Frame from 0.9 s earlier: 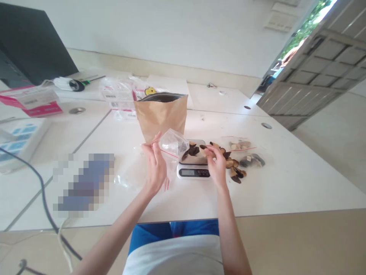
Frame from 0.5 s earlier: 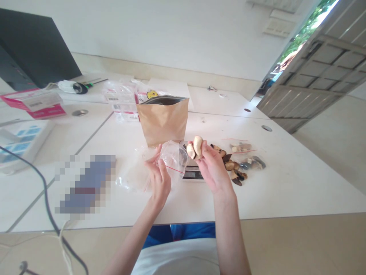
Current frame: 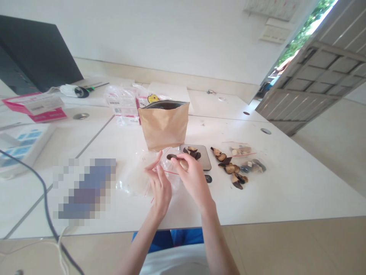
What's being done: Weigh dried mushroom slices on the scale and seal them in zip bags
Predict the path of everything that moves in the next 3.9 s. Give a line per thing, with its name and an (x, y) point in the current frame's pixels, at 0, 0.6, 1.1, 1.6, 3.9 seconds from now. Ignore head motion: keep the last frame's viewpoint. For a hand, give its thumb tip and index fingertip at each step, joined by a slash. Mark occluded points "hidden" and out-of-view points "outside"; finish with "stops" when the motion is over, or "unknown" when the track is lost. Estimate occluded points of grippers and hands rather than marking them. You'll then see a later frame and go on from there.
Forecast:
clear zip bag with red seal: (170, 164) (165, 161) (171, 157) (170, 157) (173, 175)
handful of pale dried mushroom slices: (178, 161) (163, 161) hidden hidden (184, 179)
handful of dark dried mushroom slices: (192, 153) (188, 155) (191, 155) (187, 140) (164, 175)
left hand: (158, 164)/(158, 161) (146, 157)/(148, 158) (153, 152)/(156, 150) (154, 154)/(154, 150) unknown
right hand: (172, 159)/(172, 159) (183, 157)/(183, 146) (189, 157)/(185, 148) (181, 143)/(179, 137) (176, 166)/(173, 165)

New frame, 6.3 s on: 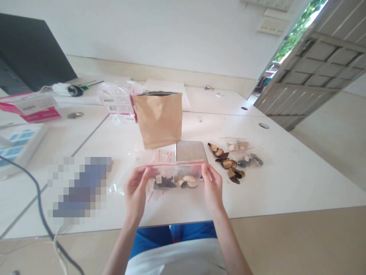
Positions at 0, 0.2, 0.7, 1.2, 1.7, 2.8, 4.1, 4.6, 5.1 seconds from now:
clear zip bag with red seal: (176, 178) (175, 179) (176, 176) (174, 177) (174, 181) (175, 182) (178, 185) stops
handful of pale dried mushroom slices: (186, 182) (187, 183) (186, 180) (185, 181) (184, 185) (185, 186) (184, 190) hidden hidden
handful of dark dried mushroom slices: (165, 183) (165, 184) (165, 180) (164, 182) (163, 187) (165, 186) (169, 191) hidden hidden
left hand: (150, 168)/(151, 170) (151, 168)/(152, 169) (151, 165)/(154, 168) (148, 167)/(151, 171) (154, 171)/(154, 173) (160, 172)/(160, 172) (176, 174)/(176, 175) (173, 173)/(173, 175) (174, 175)/(173, 179)
right hand: (202, 165)/(195, 169) (202, 164)/(196, 167) (203, 164)/(195, 163) (203, 164)/(196, 170) (197, 168)/(197, 169) (194, 169)/(191, 169) (184, 175)/(180, 171) (183, 173)/(182, 174) (177, 176)/(177, 176)

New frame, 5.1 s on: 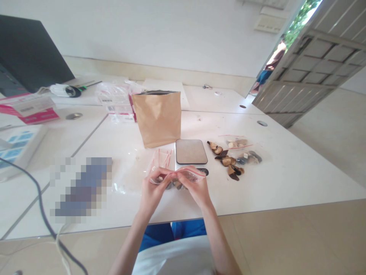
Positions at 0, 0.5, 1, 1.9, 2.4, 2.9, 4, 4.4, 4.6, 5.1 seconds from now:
clear zip bag with red seal: (177, 182) (178, 178) (176, 180) (173, 178) (168, 180) (254, 165) (261, 160) stops
handful of pale dried mushroom slices: hidden hidden hidden hidden (179, 185) (265, 173) (271, 165) stops
handful of dark dried mushroom slices: hidden hidden hidden hidden (157, 186) (239, 173) (255, 167) stops
handful of brown dried mushroom slices: (228, 161) (228, 161) (228, 161) (228, 161) (228, 161) hidden (227, 164) (230, 167) (231, 159) (185, 146)
left hand: (174, 173)/(173, 177) (173, 171)/(174, 170) (172, 170)/(172, 171) (168, 171)/(168, 171) (145, 163)/(158, 176) (177, 177)/(188, 182) (155, 84)/(151, 66) (154, 89)/(154, 92) (154, 90)/(152, 93) (155, 92)/(156, 96)
right hand: (177, 173)/(177, 173) (183, 167)/(184, 171) (177, 170)/(177, 171) (175, 169)/(176, 165) (187, 167)/(178, 171) (273, 146)/(263, 154) (223, 168)/(223, 158) (224, 165)/(224, 160) (226, 158)/(227, 153) (183, 150)/(179, 143)

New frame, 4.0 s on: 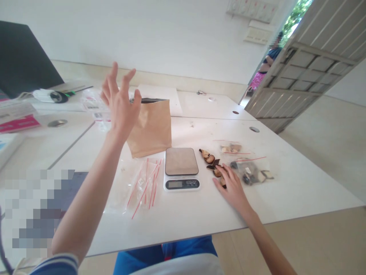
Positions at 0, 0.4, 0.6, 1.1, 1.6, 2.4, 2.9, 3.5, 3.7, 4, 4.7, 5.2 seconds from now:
handful of brown dried mushroom slices: (220, 173) (222, 177) (222, 169) (175, 155) (177, 156) (177, 159) stops
small bunch of dark-edged mushroom slices: (207, 157) (207, 157) (207, 157) (207, 157) (207, 157) (207, 157) (207, 157) (207, 157) (207, 157) (207, 157) (205, 154) (184, 161)
dark dried mushroom slice: hidden (215, 166) (215, 166) (215, 166) (215, 166) (215, 166) (215, 166) (215, 166) (215, 166) (214, 166) (190, 161) hidden
left hand: (139, 93)/(136, 74) (139, 98)/(141, 100) (140, 99)/(139, 101) (141, 101)/(143, 104) stops
right hand: (215, 178)/(215, 168) (216, 176)/(216, 170) (218, 168)/(219, 162) (173, 159)/(169, 153) (176, 164)/(174, 147) (223, 176)/(219, 174) (209, 164)/(209, 155) (198, 156)/(195, 150) (212, 167)/(211, 157) (212, 169)/(211, 159) (202, 153)/(197, 150) (178, 169)/(170, 161)

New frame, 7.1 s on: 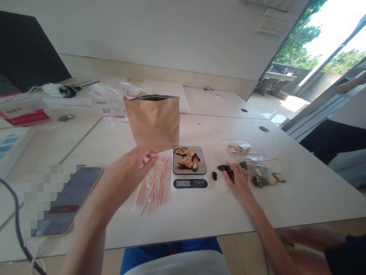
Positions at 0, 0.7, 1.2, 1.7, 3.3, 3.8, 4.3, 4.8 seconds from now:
clear zip bag with red seal: (151, 186) (147, 193) (151, 185) (161, 163) (155, 170) (150, 164) (149, 168) (139, 169)
handful of brown dried mushroom slices: (185, 159) (185, 159) (185, 159) (186, 157) (160, 168) (156, 164) (155, 167) (150, 168)
small bunch of dark-edged mushroom slices: (194, 162) (194, 162) (194, 162) (190, 160) (162, 170) (158, 158) (157, 161) (152, 168)
left hand: (154, 158)/(154, 157) (143, 192)/(142, 204) (138, 169)/(146, 160) (147, 152)/(155, 153) (148, 158)/(154, 158) (135, 157)/(137, 166) (137, 159)/(138, 172) (128, 167)/(137, 177)
right hand: (226, 170)/(225, 163) (162, 184)/(166, 196) (195, 177)/(193, 173) (180, 158)/(192, 147) (161, 172)/(150, 163) (177, 149)/(174, 144) (180, 147)/(175, 145) (161, 189)/(171, 161)

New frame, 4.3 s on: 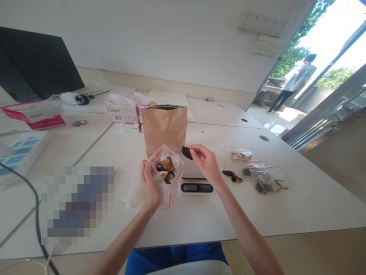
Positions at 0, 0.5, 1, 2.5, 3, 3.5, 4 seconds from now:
clear zip bag with red seal: (166, 168) (161, 168) (173, 178) (175, 187) (174, 191) stops
handful of brown dried mushroom slices: (166, 170) (163, 170) (177, 185) (177, 190) (177, 194) (177, 190) (175, 191)
small bunch of dark-edged mushroom slices: (168, 164) (164, 170) (180, 185) (182, 189) stops
left hand: (151, 161)/(151, 174) (144, 168)/(151, 178) (153, 176)/(148, 166) (154, 173)/(154, 179) (147, 175)/(152, 178) (153, 175)/(156, 177) (153, 177)/(153, 180)
right hand: (189, 151)/(184, 150) (174, 189)/(182, 164) (195, 177)/(189, 176) (198, 174)/(192, 178) (201, 177)/(192, 181) (199, 176)/(193, 179) (195, 178)/(194, 181)

